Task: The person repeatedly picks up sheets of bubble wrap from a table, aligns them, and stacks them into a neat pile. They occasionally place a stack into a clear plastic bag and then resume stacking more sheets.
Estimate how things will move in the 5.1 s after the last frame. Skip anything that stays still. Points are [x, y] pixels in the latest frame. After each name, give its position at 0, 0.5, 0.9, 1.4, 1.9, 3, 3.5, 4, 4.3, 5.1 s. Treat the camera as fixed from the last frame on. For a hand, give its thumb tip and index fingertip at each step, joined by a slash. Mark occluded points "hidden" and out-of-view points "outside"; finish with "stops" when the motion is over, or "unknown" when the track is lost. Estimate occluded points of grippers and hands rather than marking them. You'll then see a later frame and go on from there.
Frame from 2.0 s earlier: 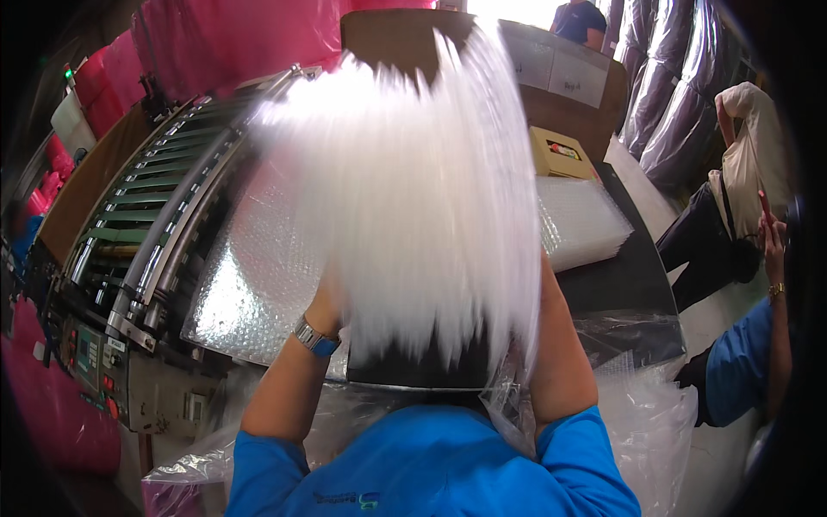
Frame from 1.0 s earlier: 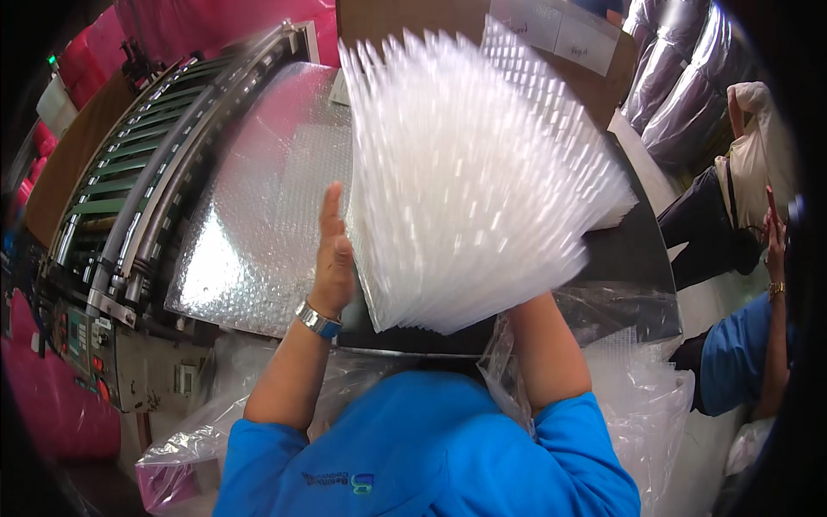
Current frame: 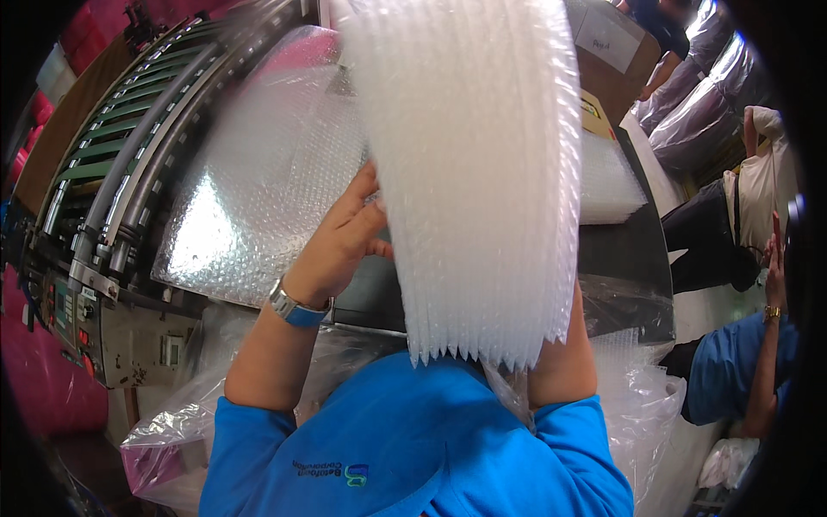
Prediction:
thick stack of bubble wrap sheets: [472, 181] [445, 174] [439, 188] [457, 163] [436, 211] [453, 211] [457, 213] [448, 212] stops
single bubble wrap sheet: hidden hidden hidden hidden hidden hidden hidden hidden [580, 166] [545, 161]
left hand: [390, 199]/[395, 164] [381, 204]/[398, 186] [387, 221]/[388, 200] [444, 209]/[430, 154] [448, 259]/[454, 224] [341, 275]/[326, 245] [372, 234]/[363, 227] [354, 215]/[349, 201] [380, 226]/[358, 196] [400, 227]/[364, 179]
right hand: [557, 184]/[520, 152] [507, 195]/[481, 184] [510, 193]/[480, 183] [534, 218]/[487, 190] [522, 209]/[479, 200] [520, 202]/[496, 197] [523, 202]/[496, 197] [517, 204]/[496, 199] [513, 200]/[545, 177] [589, 183]/[578, 184]

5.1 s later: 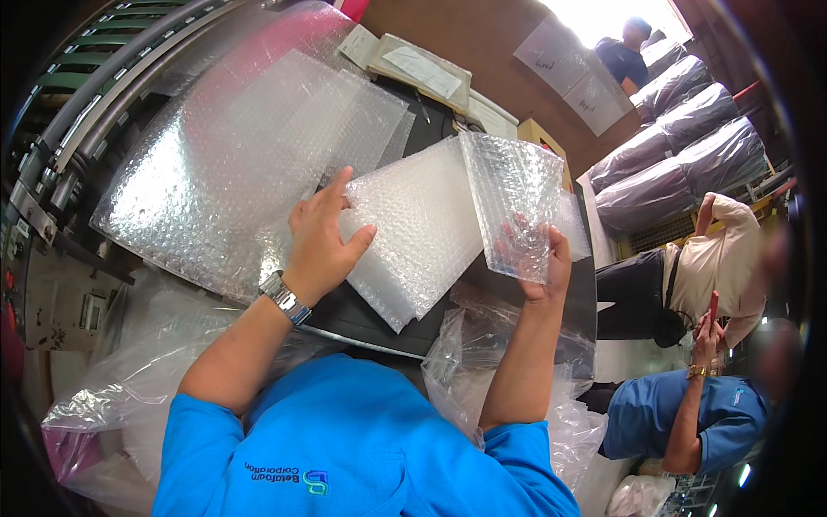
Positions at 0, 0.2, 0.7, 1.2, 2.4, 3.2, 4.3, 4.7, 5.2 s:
thick stack of bubble wrap sheets: [416, 230] [413, 231] [399, 250] [410, 230] [415, 221] [437, 231] [389, 246] [382, 246] [374, 251]
single bubble wrap sheet: [514, 200] [508, 201] [432, 209] [509, 181] [550, 215] hidden hidden hidden hidden
left hand: [370, 231]/[347, 174] [371, 225]/[368, 185] [369, 220]/[370, 182] [350, 235]/[344, 186] [369, 214]/[361, 182] [414, 317]/[403, 243] [273, 196]/[284, 205] [305, 209]/[295, 226] [265, 194]/[269, 219]
right hand: [551, 229]/[541, 228] [546, 225]/[538, 225] [462, 251]/[466, 222] [530, 222]/[531, 185] [481, 237]/[449, 236] [495, 268]/[456, 244] [463, 290]/[433, 247] [450, 289]/[426, 247] [428, 269]/[415, 251]

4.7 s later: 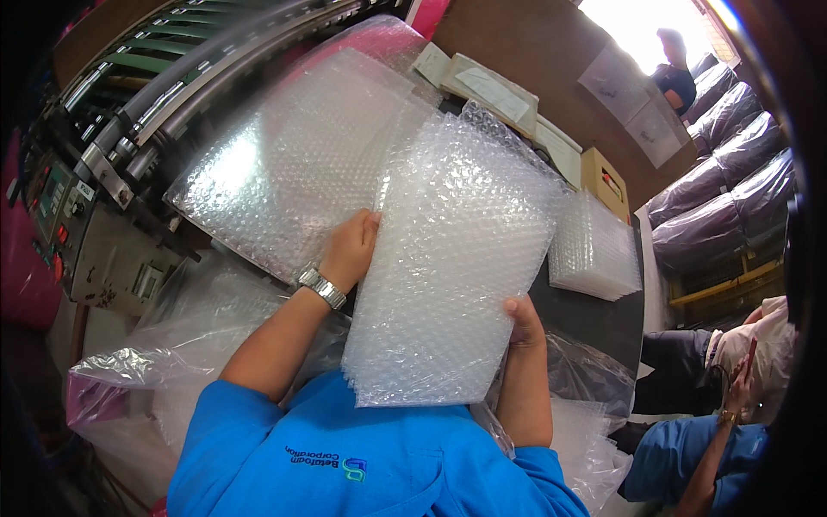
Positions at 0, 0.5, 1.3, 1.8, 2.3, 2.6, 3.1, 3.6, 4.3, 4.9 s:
thick stack of bubble wrap sheets: [450, 258] [440, 263] [442, 263] [451, 271] [461, 275] [460, 278] [459, 278] [462, 279] [460, 276] [458, 273]
left hand: [381, 215]/[368, 230] [344, 196]/[344, 220] [356, 210]/[360, 220] [388, 243]/[379, 244] [373, 238]/[367, 252] [400, 272]/[389, 278] [390, 266]/[388, 261] [403, 245]/[391, 254] [405, 216]/[394, 218] [414, 210]/[400, 217]
right hand: [508, 306]/[490, 265] [490, 286]/[477, 268] [499, 284]/[476, 277] [511, 288]/[484, 278] [525, 298]/[493, 281] [523, 295]/[493, 283] [526, 295]/[493, 280] [526, 296]/[493, 280] [525, 297]/[496, 286] [516, 297]/[490, 287]

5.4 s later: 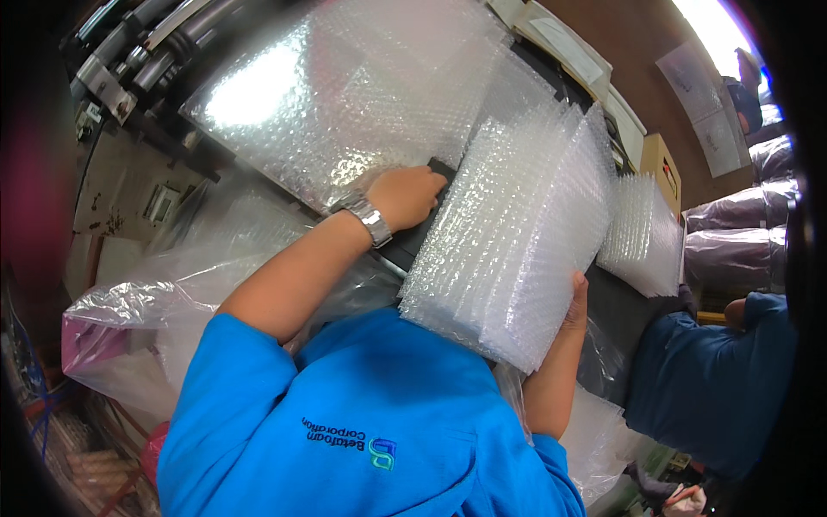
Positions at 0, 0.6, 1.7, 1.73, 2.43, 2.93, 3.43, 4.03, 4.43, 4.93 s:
left hand: [434, 197]/[435, 187] [445, 157]/[439, 155] [466, 147]/[456, 150] [464, 146]/[456, 149] [458, 194]/[442, 195] [428, 182]/[408, 194] [396, 225]/[390, 254] [420, 277]/[399, 294] [400, 227]/[394, 258] [442, 224]/[441, 203]

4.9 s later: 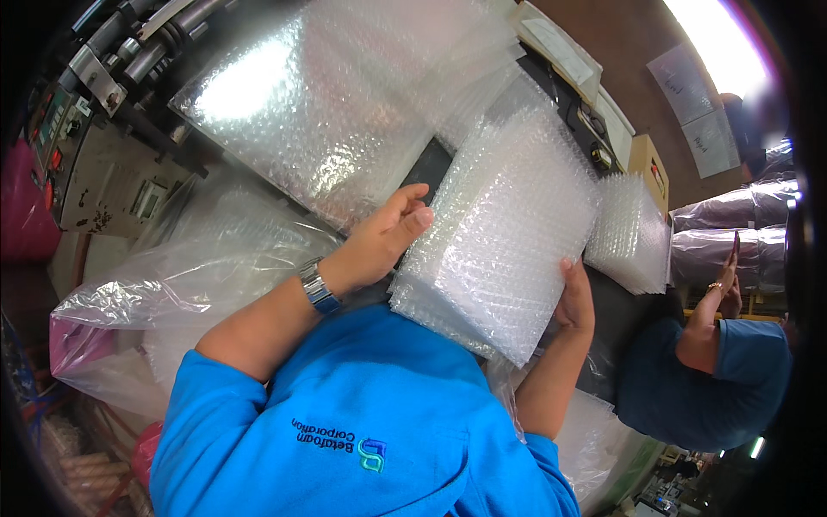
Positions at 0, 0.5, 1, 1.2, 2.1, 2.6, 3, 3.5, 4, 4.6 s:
thick stack of bubble wrap sheets: [501, 233] [514, 229] [652, 238] [607, 233] [628, 215] [611, 209] [624, 218] [657, 223] [665, 245] [640, 246]
left hand: [432, 221]/[430, 200] [493, 219]/[459, 192] [520, 309]/[561, 176] [492, 303]/[517, 166] [545, 205]/[550, 138] [587, 100]/[553, 121] [519, 67]/[510, 105] [493, 141]/[509, 144] [516, 180]/[523, 154] [559, 136]/[544, 150]
right hand: [569, 260]/[551, 242] [572, 252]/[546, 242] [628, 314]/[632, 263] [608, 318]/[610, 265] [626, 300]/[608, 239] [611, 305]/[597, 239] [626, 301]/[604, 244] [659, 303]/[642, 247] [659, 333]/[647, 268] [641, 316]/[620, 254]

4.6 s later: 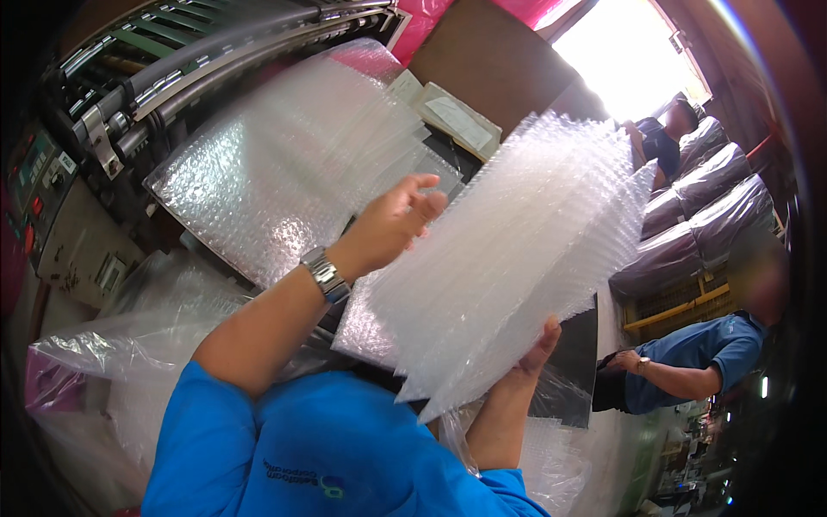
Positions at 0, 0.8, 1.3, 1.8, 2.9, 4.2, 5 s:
thick stack of bubble wrap sheets: [517, 258] [490, 263] [654, 228] [575, 251] stops
thin stack of bubble wrap sheets: [368, 317] [368, 317] [368, 317] [459, 276] [472, 248] [452, 255] [449, 256]
left hand: [438, 196]/[432, 210] [408, 180]/[400, 199] [338, 269]/[334, 262] [371, 281]/[357, 256] [364, 217]/[370, 249] [364, 220]/[406, 232] [426, 220]/[402, 228]
right hand: [554, 321]/[524, 280] [531, 315]/[502, 283] [653, 278]/[638, 258] [586, 304]/[564, 300] [508, 293]/[506, 270] [503, 281]/[480, 268] [502, 298]/[491, 270]

